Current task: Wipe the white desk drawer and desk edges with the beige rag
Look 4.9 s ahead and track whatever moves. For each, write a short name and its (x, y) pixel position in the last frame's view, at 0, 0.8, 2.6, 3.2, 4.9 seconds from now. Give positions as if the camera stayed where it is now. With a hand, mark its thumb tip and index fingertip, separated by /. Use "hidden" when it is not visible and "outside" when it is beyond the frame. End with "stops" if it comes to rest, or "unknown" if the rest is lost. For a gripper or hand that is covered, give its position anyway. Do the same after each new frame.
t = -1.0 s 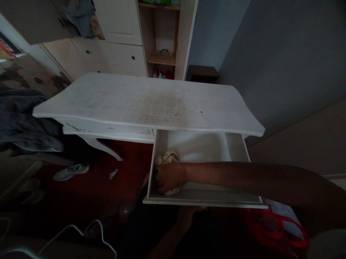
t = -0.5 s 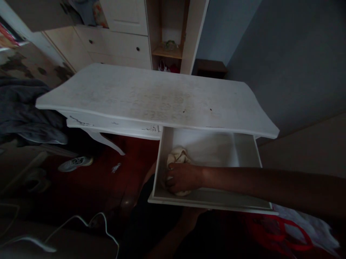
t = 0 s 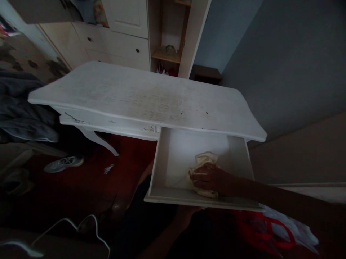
beige rag: (204, 174) (206, 144) hidden (208, 144) (173, 185)
white desk drawer: (201, 170) (197, 170) (194, 170) (191, 169) hidden
right hand: (202, 188)/(194, 186) (215, 149)/(212, 134) unknown

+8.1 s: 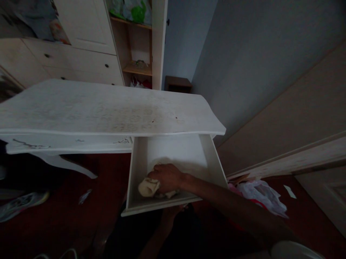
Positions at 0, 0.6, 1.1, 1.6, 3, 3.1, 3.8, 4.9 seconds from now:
beige rag: (152, 187) (147, 158) (140, 192) (185, 190) (194, 115) stops
white desk drawer: (174, 173) (179, 171) (179, 170) (177, 170) (174, 171) (174, 171) (176, 170) (173, 145)
left hand: (182, 204)/(184, 206) (182, 204)/(185, 208) (183, 205)/(184, 208) (184, 202)/(183, 201) (181, 203)/(184, 208) (180, 203)/(184, 208) (180, 199)/(187, 204) (176, 148)/(179, 155)
right hand: (153, 191)/(151, 181) (146, 146)/(149, 138) (145, 196)/(136, 185) (195, 201)/(180, 190) (197, 117)/(199, 106) (198, 118)/(200, 106) stops

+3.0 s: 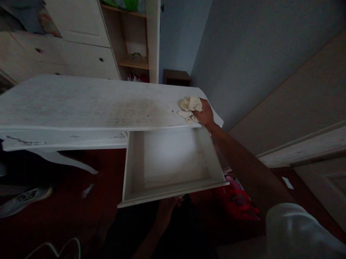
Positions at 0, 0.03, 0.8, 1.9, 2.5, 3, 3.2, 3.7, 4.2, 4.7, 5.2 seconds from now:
beige rag: (190, 108) (190, 107) (191, 107) (191, 108) (191, 108) (192, 107) (191, 108) (189, 111) (139, 145) (129, 147) (166, 148)
white desk drawer: (170, 165) (171, 164) (172, 163) (169, 139) (168, 136) stops
left hand: (177, 194)/(181, 199) (176, 194)/(181, 199) (175, 191)/(183, 195) (172, 142)/(176, 148) (169, 133)/(171, 135) (134, 122)/(137, 126) (111, 106)/(113, 113) (99, 104)/(104, 109) (101, 105)/(105, 111) stops
right hand: (194, 110)/(195, 99) (194, 110)/(196, 99) (194, 111)/(198, 98) (194, 111)/(198, 98) (194, 110)/(198, 99) (194, 110)/(199, 99) (194, 111)/(199, 99) (191, 117)/(194, 104) (146, 149)/(137, 143) (137, 150)/(128, 146) (174, 151)/(167, 145)

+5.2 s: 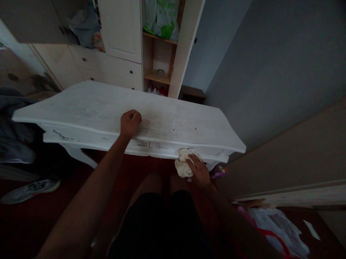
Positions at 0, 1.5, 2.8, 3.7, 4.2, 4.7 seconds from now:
beige rag: (184, 163) (169, 161) hidden (161, 160) (198, 151) (250, 140)
right hand: (191, 168)/(186, 160) (175, 167)/(169, 158) unknown

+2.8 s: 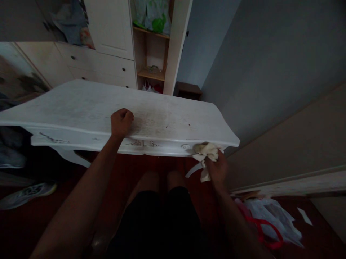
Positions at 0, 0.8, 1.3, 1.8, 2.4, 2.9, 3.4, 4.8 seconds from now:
beige rag: hidden (155, 158) (191, 148) (240, 135) (188, 120) (192, 121) stops

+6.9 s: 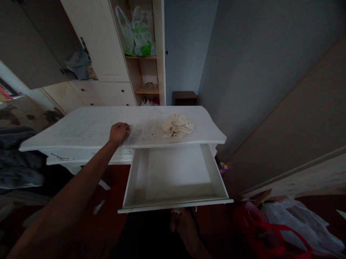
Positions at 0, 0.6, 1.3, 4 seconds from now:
beige rag: (177, 126) (183, 124) (162, 168) (197, 162)
left hand: (129, 126)/(130, 127) (187, 134)/(185, 118) (157, 171)/(159, 159) (203, 167)/(205, 160)

